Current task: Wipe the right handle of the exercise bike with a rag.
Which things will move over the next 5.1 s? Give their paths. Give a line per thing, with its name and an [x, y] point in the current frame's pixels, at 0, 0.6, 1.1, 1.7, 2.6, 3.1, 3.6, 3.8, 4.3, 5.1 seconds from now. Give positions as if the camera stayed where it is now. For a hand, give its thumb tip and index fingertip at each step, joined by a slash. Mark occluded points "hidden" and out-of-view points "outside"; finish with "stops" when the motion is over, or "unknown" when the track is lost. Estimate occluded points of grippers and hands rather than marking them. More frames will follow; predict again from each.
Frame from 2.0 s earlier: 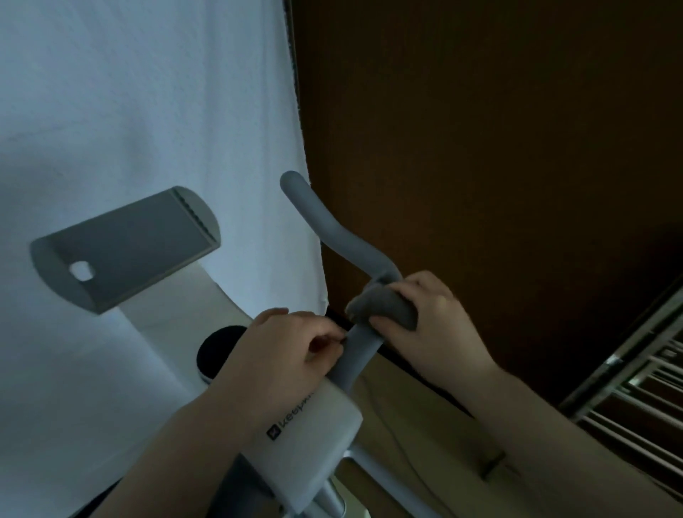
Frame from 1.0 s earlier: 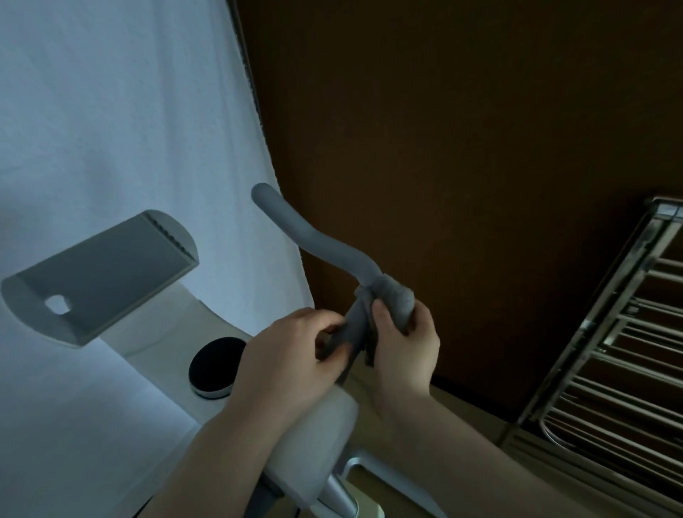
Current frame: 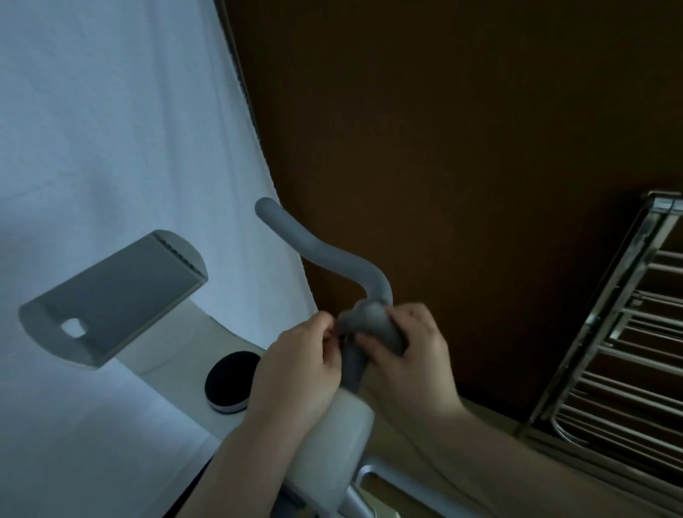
gray rag: [372, 324] [373, 347] [387, 316] [358, 307] [358, 314] [394, 292] [401, 319] [401, 276] [398, 274] [367, 273]
left hand: [339, 333]/[345, 329] [338, 332]/[346, 328] [358, 343]/[355, 336] [368, 353]/[331, 301] [363, 361]/[330, 365] [367, 362]/[344, 347] [387, 318]/[375, 312] [377, 320]/[372, 306] [374, 320]/[372, 306] [379, 315]/[372, 307]
right hand: [362, 333]/[373, 309] [356, 355]/[373, 337] [370, 317]/[390, 301] [350, 320]/[357, 298] [352, 326]/[356, 300] [384, 298]/[397, 280] [389, 321]/[386, 327] [393, 275]/[389, 280] [388, 279]/[386, 284] [367, 284]/[368, 260]

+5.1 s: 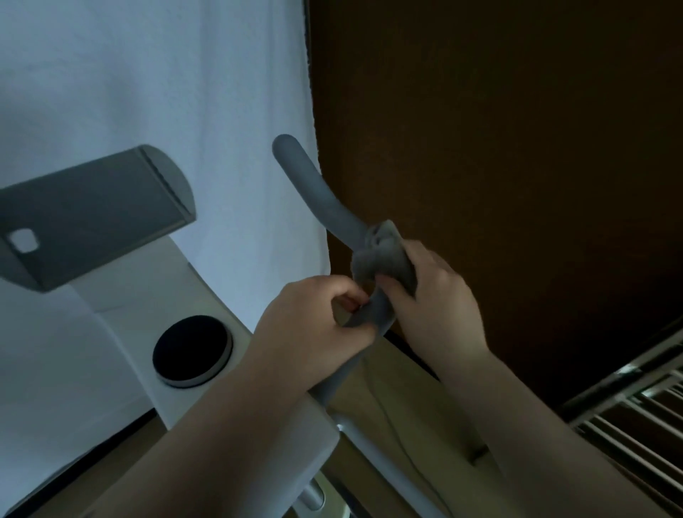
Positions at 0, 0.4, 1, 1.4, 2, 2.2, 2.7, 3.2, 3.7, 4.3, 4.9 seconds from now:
gray rag: [383, 260] [388, 272] [378, 255] [393, 250] [398, 234] [406, 258] [419, 288] [405, 303] [403, 297] [343, 301] [326, 319]
left hand: [382, 318]/[376, 304] [379, 321]/[376, 300] [382, 316]/[376, 307] [379, 320]/[377, 303] [381, 322]/[376, 305] [380, 321]/[377, 305] [377, 328]/[373, 311] [341, 316]/[344, 325] [336, 314]/[343, 325] [327, 369]/[305, 360] [329, 366]/[301, 358]
right hand: [380, 273]/[389, 244] [385, 285]/[396, 262] [363, 256]/[379, 227] [393, 251]/[414, 237] [397, 236]/[409, 215] [407, 263]/[419, 242] [410, 286]/[425, 276] [386, 305]/[419, 308] [389, 298]/[433, 276] [336, 316]/[340, 281] [313, 336]/[318, 301]

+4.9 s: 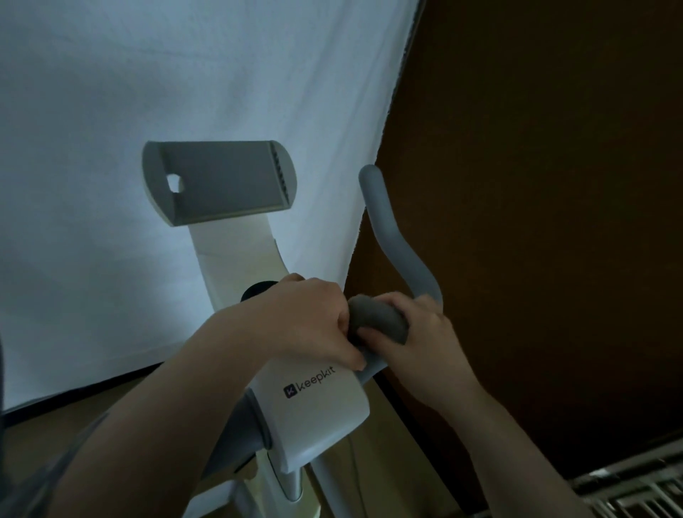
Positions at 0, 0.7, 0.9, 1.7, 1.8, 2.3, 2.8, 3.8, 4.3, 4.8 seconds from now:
gray rag: [376, 318] [396, 326] [453, 329] [455, 323] [436, 339] [441, 271] [429, 265] [437, 281] [439, 293] [435, 282]
left hand: [372, 354]/[344, 344] [375, 355]/[347, 349] [373, 357]/[366, 349] [418, 313]/[408, 324] [415, 312]/[408, 321] [425, 313]/[431, 300] [427, 316]/[436, 297] [428, 319]/[436, 299] [432, 319]/[420, 314] [429, 321]/[422, 314]
right hand: [363, 328]/[371, 302] [385, 334]/[395, 301] [433, 331]/[468, 328] [438, 312]/[452, 322] [423, 328]/[440, 335] [438, 272]/[446, 266] [427, 268]/[428, 257] [436, 279]/[441, 268] [427, 291]/[451, 288] [414, 288]/[449, 279]

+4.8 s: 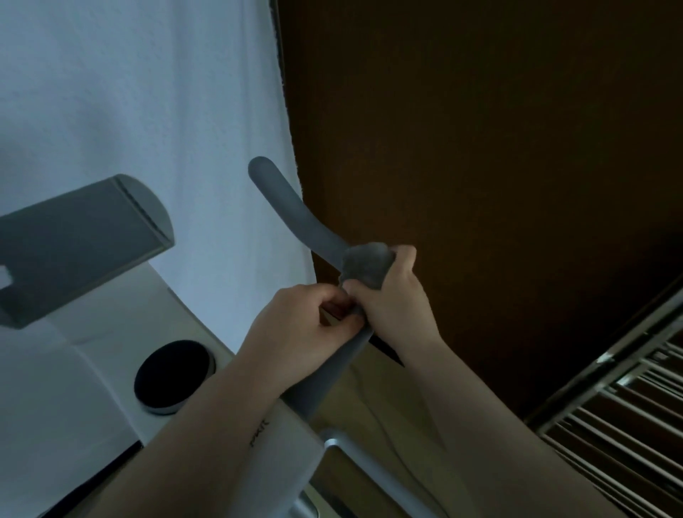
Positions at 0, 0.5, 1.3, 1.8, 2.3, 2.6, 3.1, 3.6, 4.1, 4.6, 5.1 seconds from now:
gray rag: [366, 264] [368, 258] [302, 210] [270, 177] [284, 182] [307, 211] [379, 256] [377, 260] [376, 301] [359, 320] [383, 294]
left hand: [367, 314]/[362, 305] [368, 312]/[363, 302] [365, 311]/[359, 306] [365, 309]/[358, 306] [365, 308]/[358, 302] [365, 310]/[357, 309] [365, 312]/[362, 300] [371, 315]/[359, 308] [326, 361]/[326, 339] [318, 357]/[325, 348] [312, 357]/[323, 344]
right hand: [346, 279]/[380, 255] [351, 260]/[379, 245] [289, 223]/[302, 191] [262, 195]/[277, 157] [273, 198]/[286, 179] [296, 216]/[296, 219] [364, 254]/[360, 262] [363, 265]/[377, 260] [360, 302]/[394, 301] [344, 327]/[388, 315] [363, 302]/[398, 311]

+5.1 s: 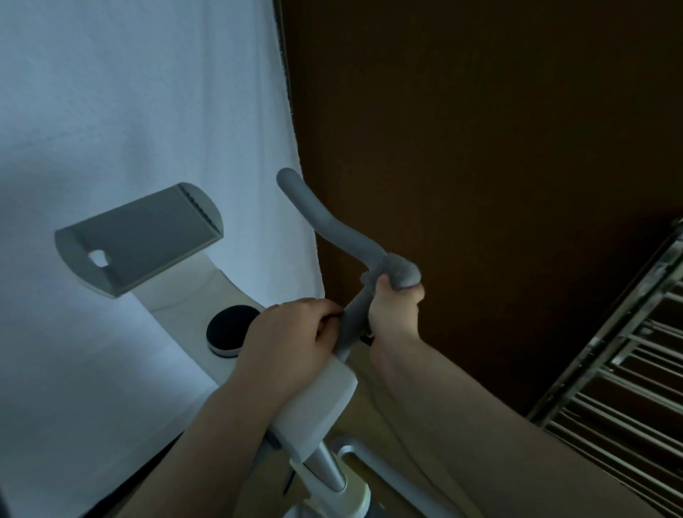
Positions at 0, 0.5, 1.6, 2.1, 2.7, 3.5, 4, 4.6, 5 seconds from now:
gray rag: [394, 271] [369, 294] [324, 310] [337, 323] [348, 317] [370, 313] [387, 315] [358, 308] [364, 298]
left hand: [342, 313]/[349, 307] [341, 312]/[347, 315] [255, 348]/[257, 319] [260, 349]/[262, 321] [315, 339]/[316, 340] [312, 329]/[323, 338] stops
right hand: [378, 276]/[406, 287] [356, 302]/[394, 289] [327, 315]/[305, 297] [339, 337]/[329, 301] [348, 336]/[345, 296] [359, 335]/[376, 300] [372, 324]/[393, 308] [345, 319]/[361, 285] [354, 314]/[359, 278]

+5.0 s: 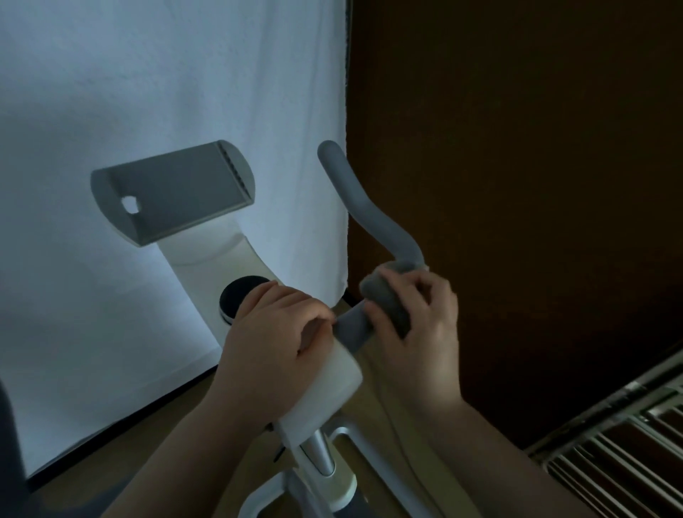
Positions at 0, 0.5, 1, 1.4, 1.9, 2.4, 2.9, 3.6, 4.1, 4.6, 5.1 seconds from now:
gray rag: [386, 293] [368, 314] [399, 284] [354, 317] [398, 274] [389, 297] [430, 261] [434, 249] [436, 269] [404, 234] [370, 203]
left hand: [324, 319]/[331, 326] [322, 321]/[327, 329] [325, 321]/[330, 327] [324, 320]/[324, 330] [326, 318]/[331, 326] [326, 318]/[332, 327] [384, 278]/[387, 278] [390, 274]/[395, 277] [391, 273]/[396, 276] [394, 274]/[394, 276] [399, 275]/[396, 277]
right hand: [373, 307]/[386, 271] [360, 328]/[365, 281] [385, 297]/[400, 260] [344, 335]/[348, 291] [398, 286]/[408, 253] [373, 313]/[395, 281] [412, 257]/[444, 249] [427, 244]/[444, 242] [418, 270]/[438, 266] [398, 241]/[413, 209] [362, 207]/[366, 180]

